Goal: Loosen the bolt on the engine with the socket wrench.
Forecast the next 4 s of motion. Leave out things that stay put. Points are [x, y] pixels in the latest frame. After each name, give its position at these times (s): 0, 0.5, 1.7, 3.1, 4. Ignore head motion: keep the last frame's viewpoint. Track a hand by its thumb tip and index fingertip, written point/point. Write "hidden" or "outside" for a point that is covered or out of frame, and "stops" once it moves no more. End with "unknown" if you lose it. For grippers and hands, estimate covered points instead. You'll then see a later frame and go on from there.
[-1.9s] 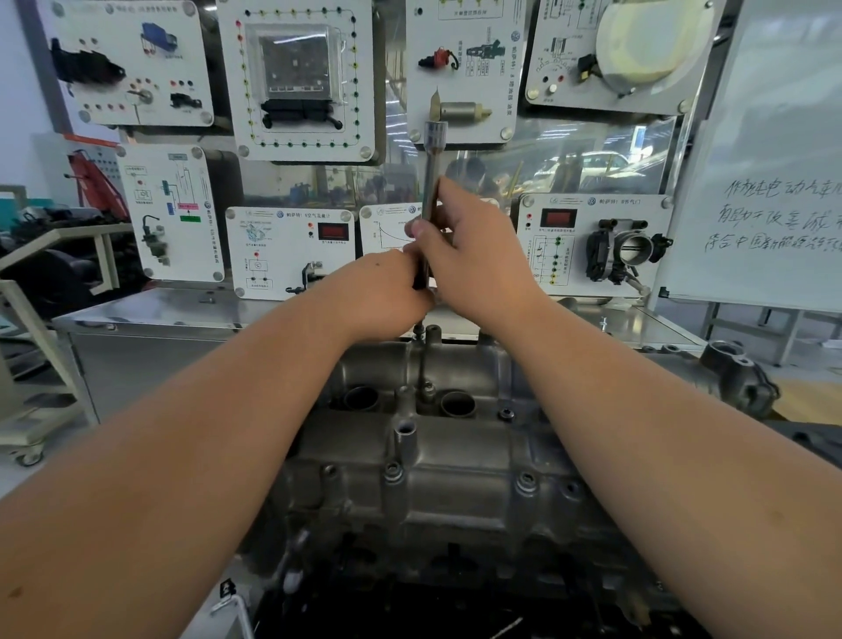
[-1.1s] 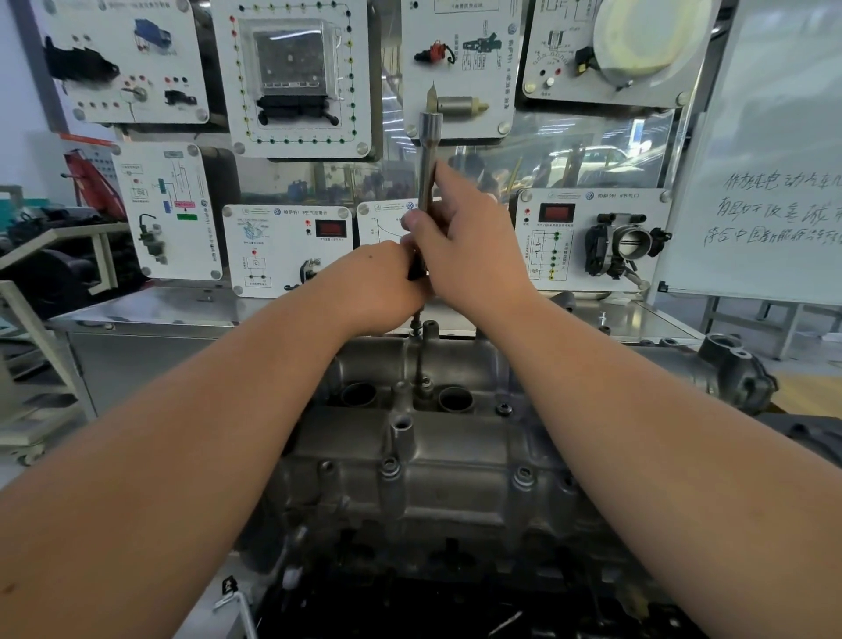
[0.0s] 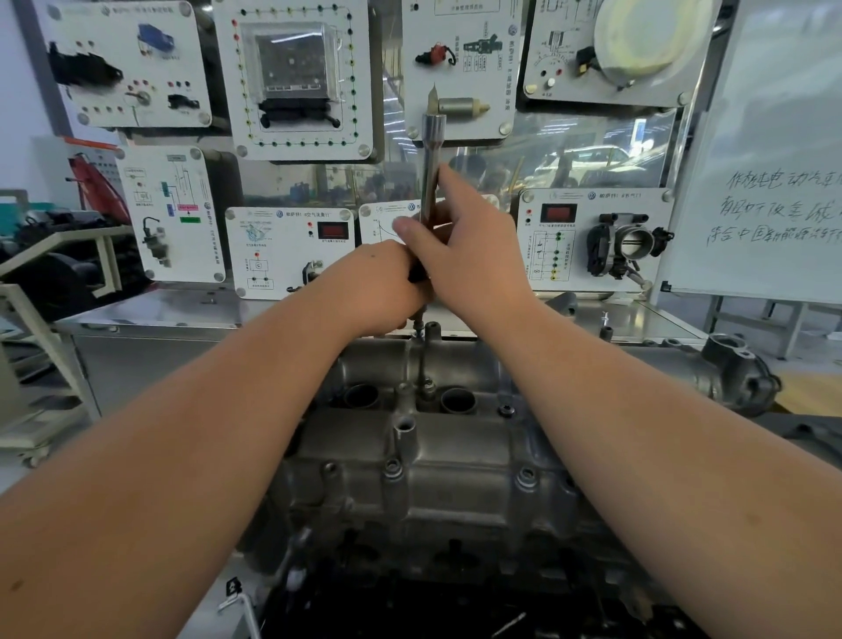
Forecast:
left hand: [423, 280]/[420, 303] [429, 281]/[417, 308] [426, 276]/[422, 299] [424, 275]/[428, 285] [419, 282]/[422, 300]
right hand: [403, 215]/[418, 186] [413, 210]/[424, 195] [411, 210]/[430, 154] [419, 209]/[430, 151] [415, 218]/[443, 135]

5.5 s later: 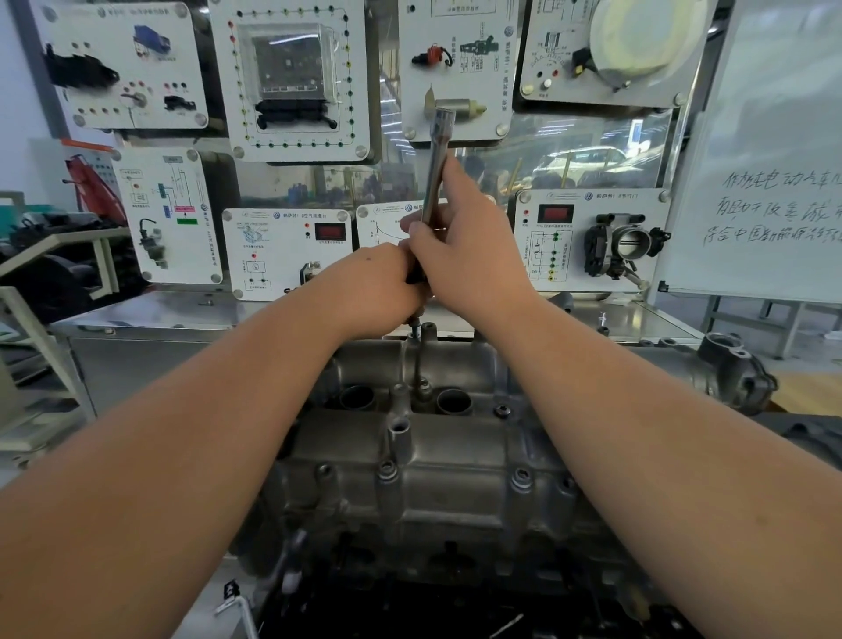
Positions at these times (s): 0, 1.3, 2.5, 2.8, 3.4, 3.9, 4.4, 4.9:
right hand: [415, 219]/[431, 157] [404, 220]/[408, 168] [407, 215]/[419, 173] [406, 216]/[424, 146] [416, 211]/[429, 168] [406, 212]/[419, 152] [415, 211]/[435, 140] [415, 209]/[431, 152]

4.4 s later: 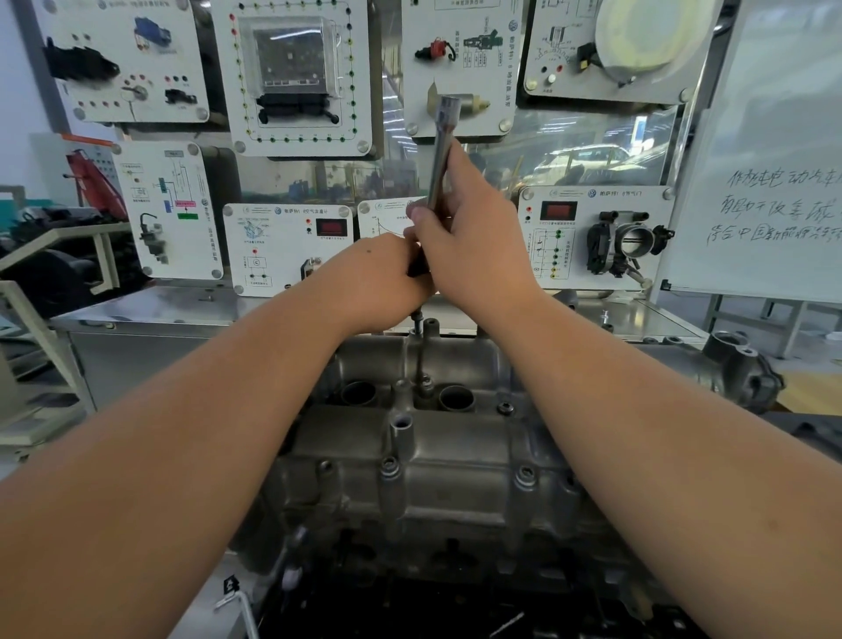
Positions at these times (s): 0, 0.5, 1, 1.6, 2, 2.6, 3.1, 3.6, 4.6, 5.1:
right hand: [418, 205]/[439, 133] [418, 204]/[434, 145] [409, 205]/[435, 129] [420, 202]/[433, 152] [416, 205]/[439, 123] [416, 205]/[454, 117] [410, 206]/[440, 128] [411, 206]/[432, 136] [417, 208]/[436, 143] [410, 208]/[441, 125]

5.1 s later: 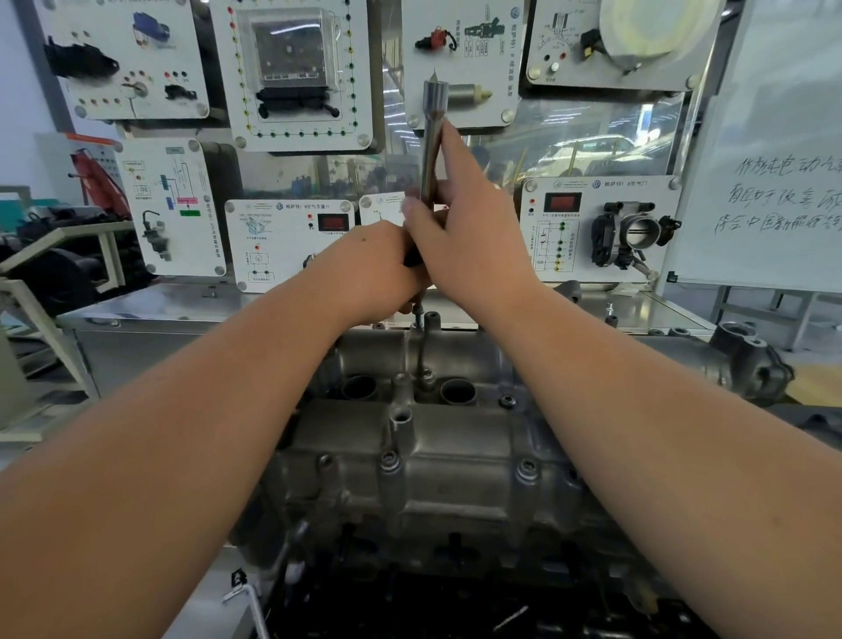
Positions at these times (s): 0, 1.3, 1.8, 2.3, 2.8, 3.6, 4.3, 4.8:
right hand: [410, 199]/[441, 114] [407, 199]/[438, 117] [417, 193]/[433, 149] [420, 193]/[433, 160] [418, 195]/[438, 126] [418, 193]/[431, 139] [413, 195]/[418, 173] [428, 192]/[441, 143]

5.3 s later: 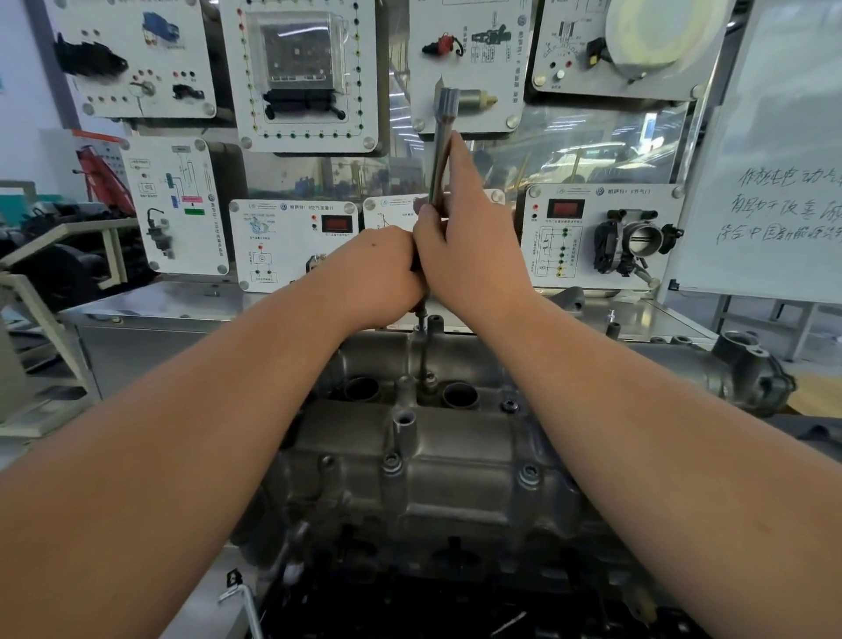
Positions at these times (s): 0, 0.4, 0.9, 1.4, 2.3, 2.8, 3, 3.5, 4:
right hand: [422, 201]/[453, 125] [428, 193]/[449, 140] [419, 198]/[436, 142] [414, 196]/[434, 143] [412, 202]/[447, 127] [417, 198]/[444, 132] [424, 197]/[453, 130] [419, 202]/[458, 123] [416, 202]/[453, 128]

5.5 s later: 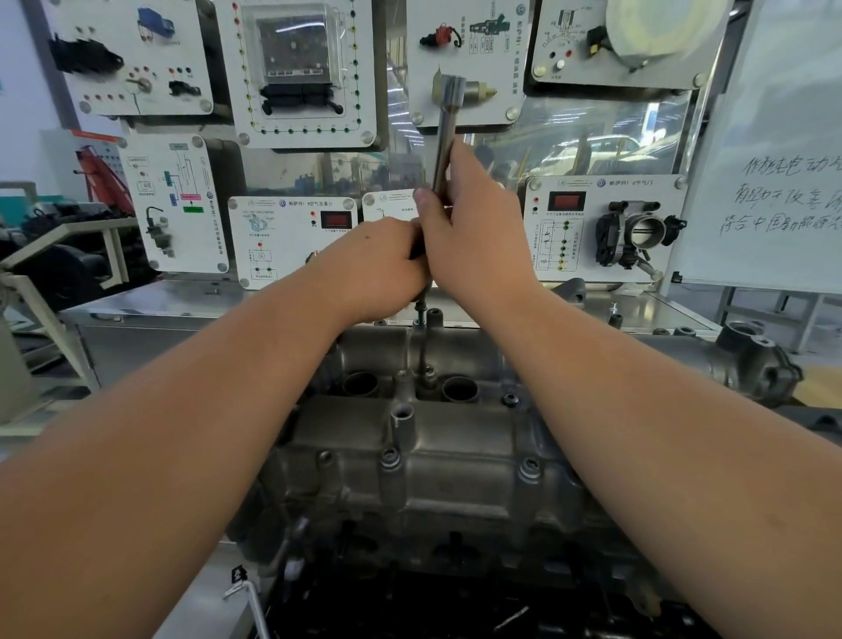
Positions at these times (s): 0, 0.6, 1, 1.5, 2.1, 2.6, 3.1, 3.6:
right hand: [427, 186]/[438, 152] [412, 192]/[446, 116] [423, 184]/[450, 114] [415, 192]/[436, 128] [425, 188]/[439, 167] [425, 191]/[444, 125] [423, 187]/[455, 116] [411, 187]/[441, 124]

